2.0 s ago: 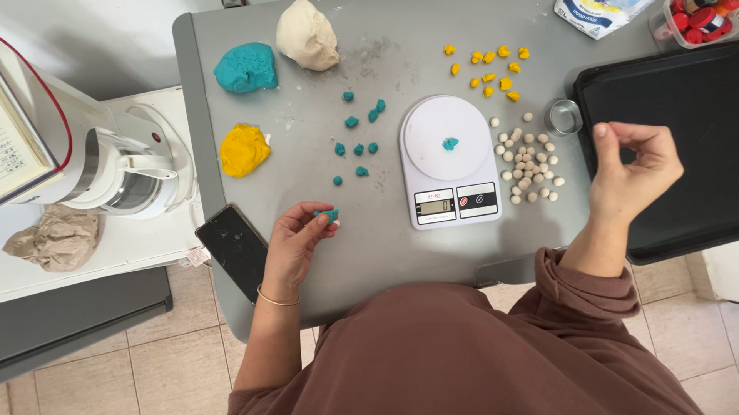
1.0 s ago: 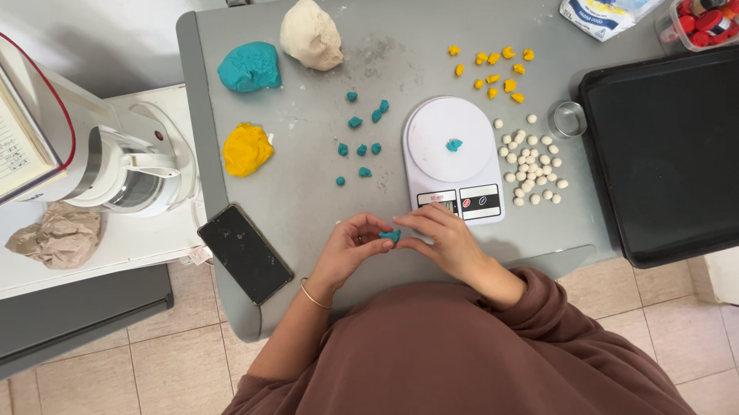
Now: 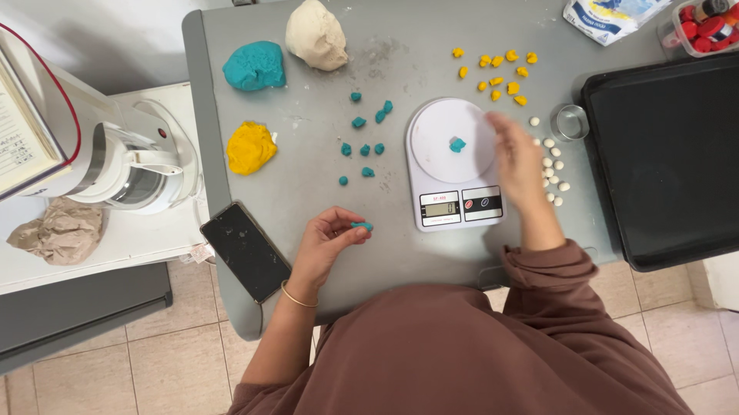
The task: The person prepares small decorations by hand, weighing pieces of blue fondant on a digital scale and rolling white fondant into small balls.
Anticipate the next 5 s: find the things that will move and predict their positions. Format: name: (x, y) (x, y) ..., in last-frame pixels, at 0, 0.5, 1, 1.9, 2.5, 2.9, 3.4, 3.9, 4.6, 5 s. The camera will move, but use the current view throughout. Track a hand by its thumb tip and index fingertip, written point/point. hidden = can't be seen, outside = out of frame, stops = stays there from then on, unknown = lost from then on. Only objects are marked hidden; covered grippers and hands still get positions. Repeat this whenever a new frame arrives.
small blue fondant piece: (457, 145) (457, 145) (457, 145) (457, 145) (447, 149) (418, 146) (382, 143) stops
small strip of blue fondant: (361, 226) (352, 220) (351, 221) (381, 221) (348, 222) (330, 228) (348, 225) (393, 210) (391, 215) (389, 218)
left hand: (362, 231)/(360, 221) (352, 223)/(349, 215) (352, 225)/(350, 217) (379, 218)/(394, 214) (352, 225)/(363, 218) (335, 231)/(344, 222) (361, 224)/(369, 214) (402, 214)/(403, 183) (409, 244)/(412, 236) (383, 217)/(385, 212)
right hand: (501, 140)/(493, 117) (566, 127)/(566, 114) (472, 152)/(479, 134) (393, 236)/(392, 223) (442, 154)/(443, 139) (377, 148)/(373, 138) (409, 228)/(409, 223) (464, 159)/(457, 135) (419, 248)/(420, 238) (462, 153)/(469, 141)

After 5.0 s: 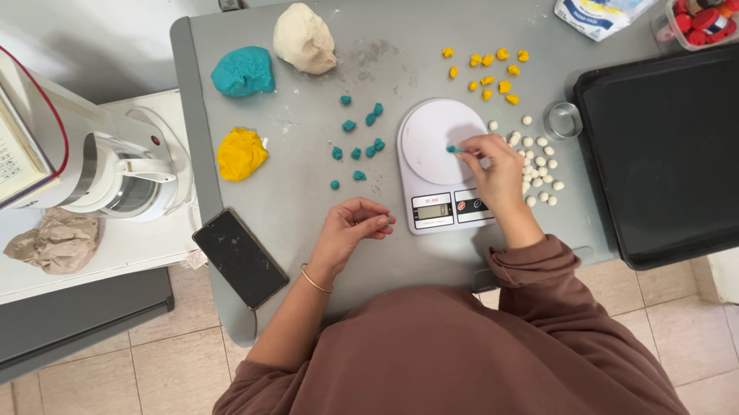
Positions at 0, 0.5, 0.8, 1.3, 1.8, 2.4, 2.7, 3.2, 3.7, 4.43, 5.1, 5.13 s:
small strip of blue fondant: (389, 219) (379, 216) (381, 222) (384, 231) (388, 241) (356, 224) (331, 217) (336, 219) (304, 236) (414, 173) (450, 168) (450, 168)
small blue fondant piece: (450, 149) (450, 149) (450, 149) (450, 149) (450, 149) (450, 149) (450, 149) (450, 149) (339, 137) (313, 155) stops
large blue fondant lump: (242, 71) (242, 71) (242, 71) (242, 71) (242, 71) (242, 71) (242, 71) (242, 71) (242, 71) (242, 71) (259, 83) (260, 82)
left hand: (383, 218)/(385, 213) (373, 216)/(376, 210) (399, 239)/(401, 231) (396, 252)/(394, 248) (383, 238)/(383, 234) (350, 222)/(352, 218) (327, 213)/(330, 211) (334, 223)/(339, 207) (297, 231)/(303, 226) (345, 218)/(353, 209) (238, 113)/(207, 62) (239, 113)/(207, 59)
right hand: (461, 153)/(467, 141) (500, 137)/(507, 104) (418, 247)/(417, 221) (406, 259)/(402, 245) (464, 150)/(467, 141) (571, 125)/(576, 98) (595, 129)/(605, 113) (461, 160)/(456, 129) (348, 141)/(339, 129) (416, 185)/(410, 171) (245, 104)/(216, 65) (245, 99)/(218, 67)

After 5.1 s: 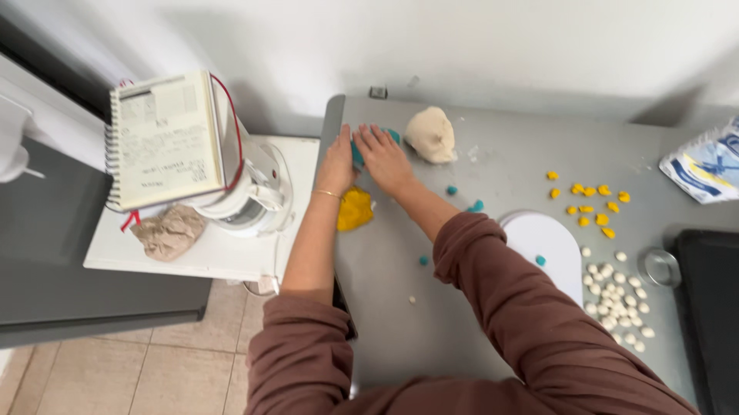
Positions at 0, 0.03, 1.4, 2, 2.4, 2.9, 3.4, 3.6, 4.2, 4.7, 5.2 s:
small strip of blue fondant: (540, 261) (540, 261) (540, 261) (540, 261) (525, 299) (538, 298) (549, 301) (549, 301) (541, 298) (478, 220) (497, 196)
elongated blue fondant chunk: hidden hidden (493, 308) (486, 352) (475, 346) (460, 339) outside outside (411, 414) (423, 368) (482, 313)
left hand: (354, 167)/(348, 124) (355, 167)/(349, 122) (508, 313)/(508, 299) (506, 355)/(509, 342) (529, 306)/(521, 289) (484, 333)/(476, 327) (386, 407)/(389, 404) (412, 405)/(408, 394) (415, 407)/(416, 401) (443, 367)/(434, 348) (488, 320)/(488, 303)
right hand: (365, 162)/(356, 129) (365, 158)/(357, 130) (513, 324)/(520, 311) (534, 339)/(536, 322) (565, 294)/(562, 283) (550, 293)/(526, 283) (674, 291)/(675, 282) (666, 308)/(661, 303) (530, 291)/(522, 279) (495, 232)/(481, 209) (541, 271)/(539, 255)

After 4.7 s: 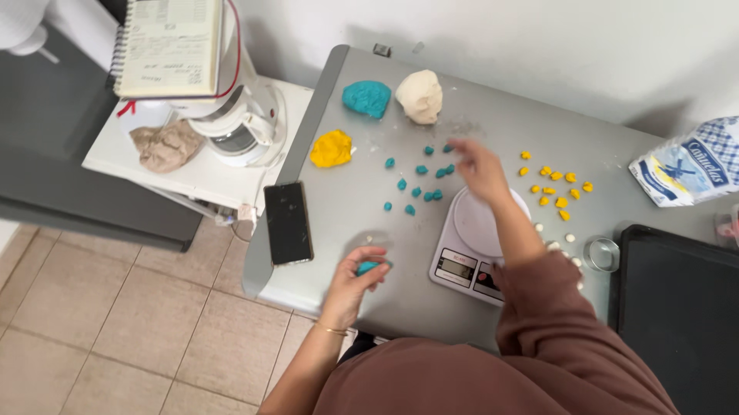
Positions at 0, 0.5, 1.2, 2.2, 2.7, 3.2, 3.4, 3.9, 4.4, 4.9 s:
small strip of blue fondant: (447, 149) (471, 123) stops
elongated blue fondant chunk: (368, 267) (433, 232) (443, 262) (457, 234) (456, 228) (435, 220) (418, 212) (388, 200) (390, 204) (388, 208)
small blue fondant piece: hidden (498, 189) (516, 195) (516, 195) (516, 195) (514, 200) (512, 192) stops
left hand: (386, 267)/(383, 254) (437, 236)/(441, 226) (450, 267)/(448, 262) (480, 240)/(484, 238) (480, 233)/(478, 236) (458, 223)/(456, 226) (438, 214)/(438, 216) (393, 188)/(399, 193) (396, 191)/(401, 197) (393, 197)/(398, 202)
right hand: (464, 169)/(454, 145) (494, 201)/(495, 185) (451, 278)/(457, 263) (499, 245)/(502, 232) (505, 237)/(511, 225) (523, 217)/(514, 197) (586, 220)/(594, 190) (665, 230)/(676, 221) (517, 236)/(519, 224) (500, 233)/(504, 213)

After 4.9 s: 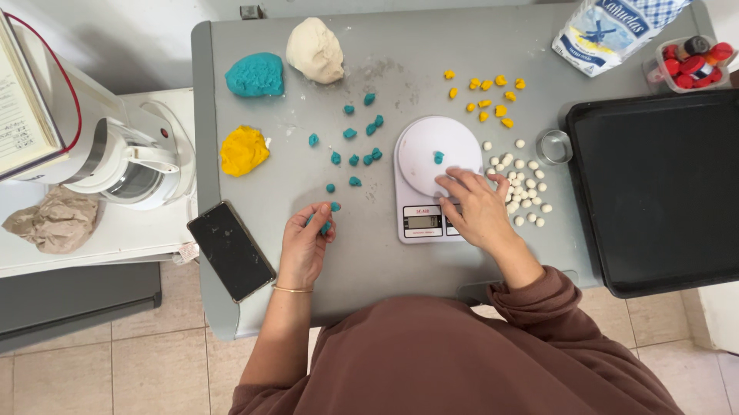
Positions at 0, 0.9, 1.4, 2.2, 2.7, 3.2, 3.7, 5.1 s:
elongated blue fondant chunk: (324, 220) (328, 221) (330, 224) (327, 225) (326, 225) (329, 224) (354, 226) (329, 232)
small blue fondant piece: (439, 157) (439, 157) (438, 160) (460, 139) (441, 153) (441, 153) (441, 153) (391, 102)
left hand: (324, 207)/(333, 208) (329, 208)/(339, 209) (332, 211)/(340, 212) (328, 211)/(336, 211) (327, 212)/(335, 211) (330, 211)/(338, 210) (356, 218)/(361, 214) (324, 219)/(336, 222)
right hand: (444, 200)/(441, 178) (511, 161)/(514, 148) (436, 170)/(437, 147) (459, 143)/(455, 131) (471, 140)/(462, 126) (509, 128)/(501, 117) (433, 204)/(431, 182) (390, 107)/(386, 99)

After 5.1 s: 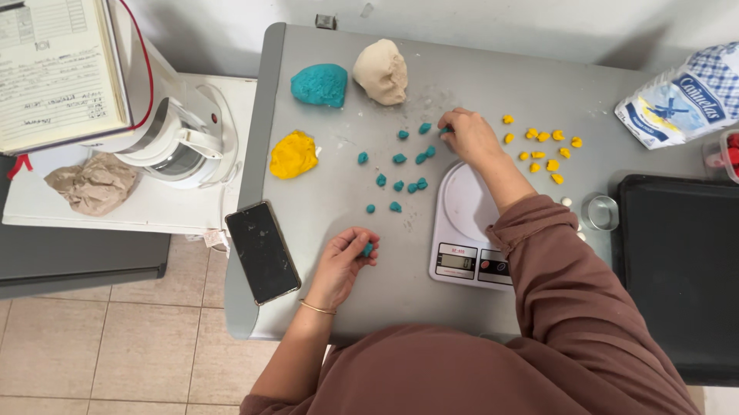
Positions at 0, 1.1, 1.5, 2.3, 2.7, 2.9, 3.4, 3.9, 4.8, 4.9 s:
left hand: (364, 234)/(374, 239) (369, 229)/(380, 233) (374, 227)/(386, 230) (378, 232)/(383, 235) stops
right hand: (445, 136)/(442, 127) (565, 188)/(550, 164) (643, 196)/(653, 185) (495, 213)/(510, 183) (514, 203)/(542, 172) (547, 193)/(578, 167) (544, 195)/(569, 174) (496, 192)/(497, 182) (529, 180)/(534, 173) (528, 180)/(533, 172)

